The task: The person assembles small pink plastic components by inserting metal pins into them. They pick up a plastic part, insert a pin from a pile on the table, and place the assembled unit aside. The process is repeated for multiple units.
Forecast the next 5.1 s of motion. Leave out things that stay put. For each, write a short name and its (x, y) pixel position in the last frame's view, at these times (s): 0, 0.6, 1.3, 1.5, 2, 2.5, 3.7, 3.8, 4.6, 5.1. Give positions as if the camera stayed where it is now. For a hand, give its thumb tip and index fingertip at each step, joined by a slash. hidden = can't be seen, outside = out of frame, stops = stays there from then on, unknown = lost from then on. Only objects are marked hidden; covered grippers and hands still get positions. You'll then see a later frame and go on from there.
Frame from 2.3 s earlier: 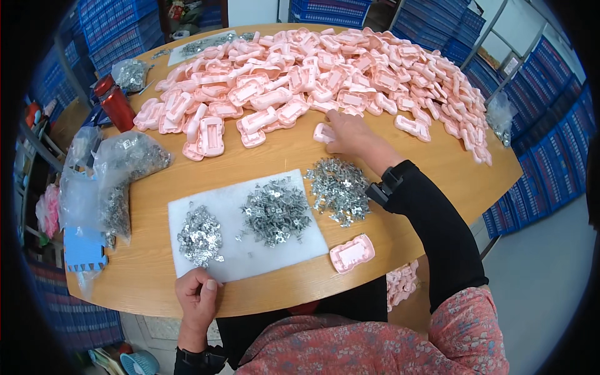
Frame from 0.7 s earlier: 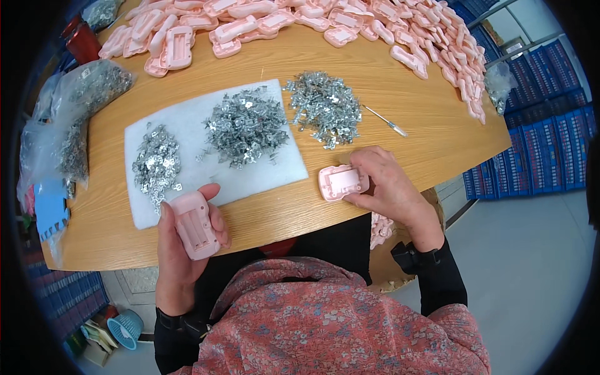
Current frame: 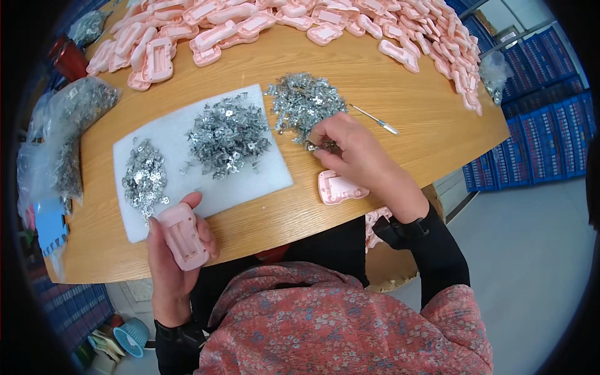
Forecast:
pink plastic shell: (183, 237) (200, 233) (198, 234) (216, 224) (266, 192) (261, 194) (260, 205) (258, 208) (263, 210) (258, 211)
small metal contact pin: hidden hidden (337, 144) (327, 143) (300, 195) (287, 181) (283, 189) (273, 191) hidden hidden
left hand: (149, 211)/(195, 193) (184, 219)/(215, 195) (185, 221)/(213, 196) (227, 213)/(234, 191) (292, 191)/(288, 160) (283, 186)/(280, 157) (251, 176)/(280, 168) (222, 165)/(280, 169) (235, 169)/(275, 174) (229, 167)/(270, 166)
right hand: (321, 150)/(319, 142) (359, 158)/(362, 151) (337, 148)/(335, 139) (335, 152)/(335, 139) (308, 199)/(301, 175) (296, 181)/(298, 153) (294, 191)/(292, 167) (284, 193)/(285, 170) (278, 199)/(272, 182) (274, 190)/(271, 177)

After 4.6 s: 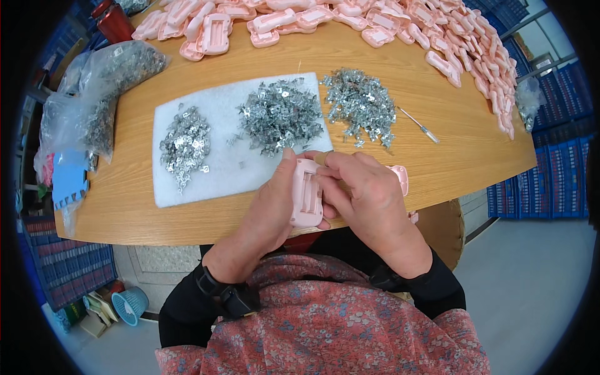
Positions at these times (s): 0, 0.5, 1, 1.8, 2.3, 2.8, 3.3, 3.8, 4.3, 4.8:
pink plastic shell: (306, 193) (302, 193) (306, 201) (268, 184) (274, 180) (325, 229) (269, 220) (272, 171) (282, 182) (283, 194)
small metal contact pin: hidden hidden hidden hidden hidden hidden hidden (304, 168) (318, 184) (290, 173)
left hand: (286, 148)/(322, 161) (282, 144)/(319, 152) (291, 149)/(333, 162) (279, 159)/(306, 164) (285, 161)/(297, 154) (312, 214)/(325, 188) (268, 207)/(296, 192) (291, 173)/(286, 135) (295, 176)/(304, 149) (259, 157)/(303, 154)
right hand: (325, 183)/(323, 164) (323, 173)/(321, 161) (321, 177)/(311, 163) (330, 180)/(326, 163) (299, 217)/(301, 188) (341, 238)/(336, 206) (315, 153)/(311, 145) (310, 162)/(318, 146) (324, 182)/(328, 164) (295, 178)/(300, 161)

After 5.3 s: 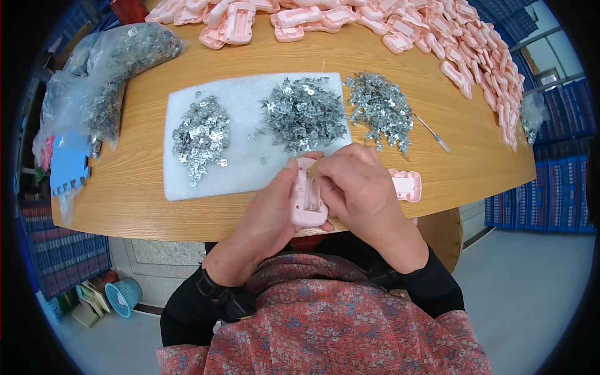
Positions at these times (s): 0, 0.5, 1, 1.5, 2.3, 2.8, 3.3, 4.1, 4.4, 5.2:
pink plastic shell: (308, 193) (308, 194) (317, 203) (292, 198) (287, 202) (281, 209) (226, 232) (229, 194) (248, 194) (264, 201)
left hand: (290, 160)/(323, 160) (292, 160)/(321, 158) (307, 181)/(313, 155) (298, 174)/(319, 168) (293, 171)/(326, 175) (286, 182)/(322, 178) (209, 212)/(230, 186) (248, 182)/(238, 152) (239, 161)/(262, 150) (236, 159)/(280, 161)
right hand: (325, 182)/(320, 170) (329, 190)/(324, 173) (330, 174)/(331, 158) (336, 181)/(338, 159) (316, 186)/(325, 166) (326, 175)/(330, 167) (249, 163)/(243, 153) (263, 189)/(258, 169) (285, 177)/(282, 155) (281, 178)/(277, 161)

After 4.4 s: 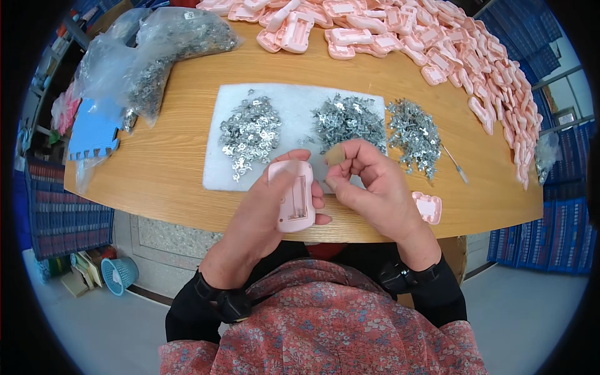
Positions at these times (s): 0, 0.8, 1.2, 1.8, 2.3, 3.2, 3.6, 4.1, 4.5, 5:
pink plastic shell: (292, 195) (303, 204) (314, 214) (325, 209) (291, 207) (299, 213) (319, 210) (359, 203) (458, 223) hidden
left hand: (291, 163)/(310, 157) (284, 160)/(322, 169) (305, 173)/(327, 174) (325, 202)/(328, 171) (299, 182)/(324, 191) (298, 180)/(335, 197) (318, 182)/(340, 170) (349, 167)/(389, 192) (351, 145)/(362, 163) (420, 223)/(433, 193)
right hand: (331, 184)/(331, 164) (327, 185)/(328, 169) (333, 188)/(331, 178) (335, 187)/(338, 176) (329, 188)/(325, 179) (347, 195)/(343, 173) (332, 239)/(360, 174) (365, 227)/(393, 186) (452, 237)/(475, 225) (453, 257)/(465, 250)

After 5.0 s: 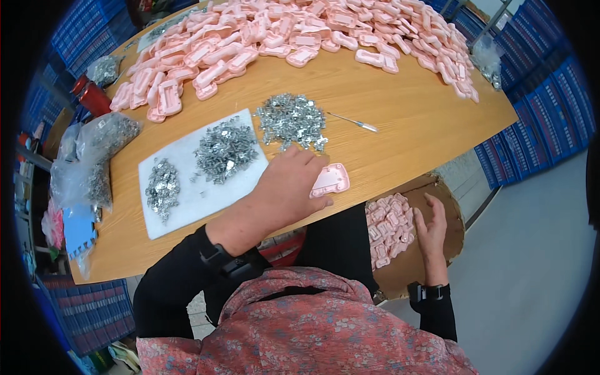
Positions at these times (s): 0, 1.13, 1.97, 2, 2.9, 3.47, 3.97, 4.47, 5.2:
pink plastic shell: (326, 180) (172, 159) (179, 166) (178, 165) (250, 175) (256, 171) (237, 158) (269, 198) (273, 199)
small metal contact pin: hidden hidden hidden hidden (272, 158) (279, 171) (268, 186) (290, 198) (279, 180)
left hand: (326, 197)/(326, 163) (147, 147)/(166, 122) (155, 149)/(176, 129) (154, 149)/(175, 128) (256, 163)/(266, 147) (274, 173)/(264, 145) (229, 143)/(231, 122) (262, 180)/(279, 177) (262, 184)/(284, 181)
right hand: (417, 211)/(427, 198) (254, 107)/(253, 102) (279, 141)/(272, 135) (277, 141)/(270, 136) (280, 158)/(285, 148) (285, 174)/(285, 159) (274, 185)/(272, 171) (299, 200)/(288, 181) (287, 181)/(291, 171)

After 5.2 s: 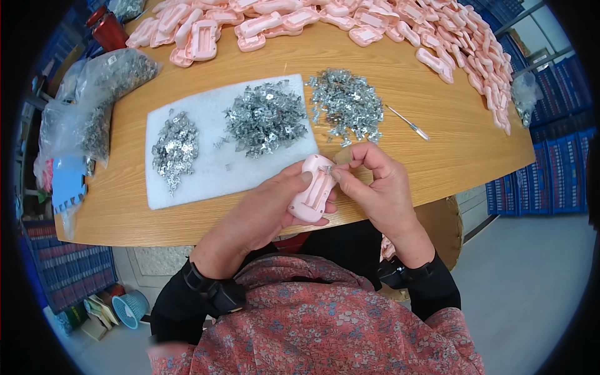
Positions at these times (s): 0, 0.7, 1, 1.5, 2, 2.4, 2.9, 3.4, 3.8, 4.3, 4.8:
pink plastic shell: (314, 188) (315, 190) (316, 190) (320, 207) (276, 189) (274, 187) (273, 183) (292, 164) (327, 220) (217, 231) (211, 187)
left hand: (310, 172)/(329, 170) (310, 175)/(323, 172) (309, 176)/(326, 166) (312, 190)/(324, 167) (280, 168)/(311, 167) (282, 166)/(310, 168) (279, 161)/(308, 161) (292, 154)/(295, 144) (320, 214)/(332, 191) (195, 207)/(236, 196) (197, 175)/(219, 148)
right hand: (338, 174)/(345, 163) (332, 178)/(334, 170) (342, 174)/(348, 160) (332, 184)/(332, 177) (319, 180)/(324, 166) (312, 184)/(320, 164) (312, 184)/(314, 164) (291, 216)/(315, 160) (334, 229)/(323, 200) (231, 166)/(227, 158) (222, 165)/(230, 151)

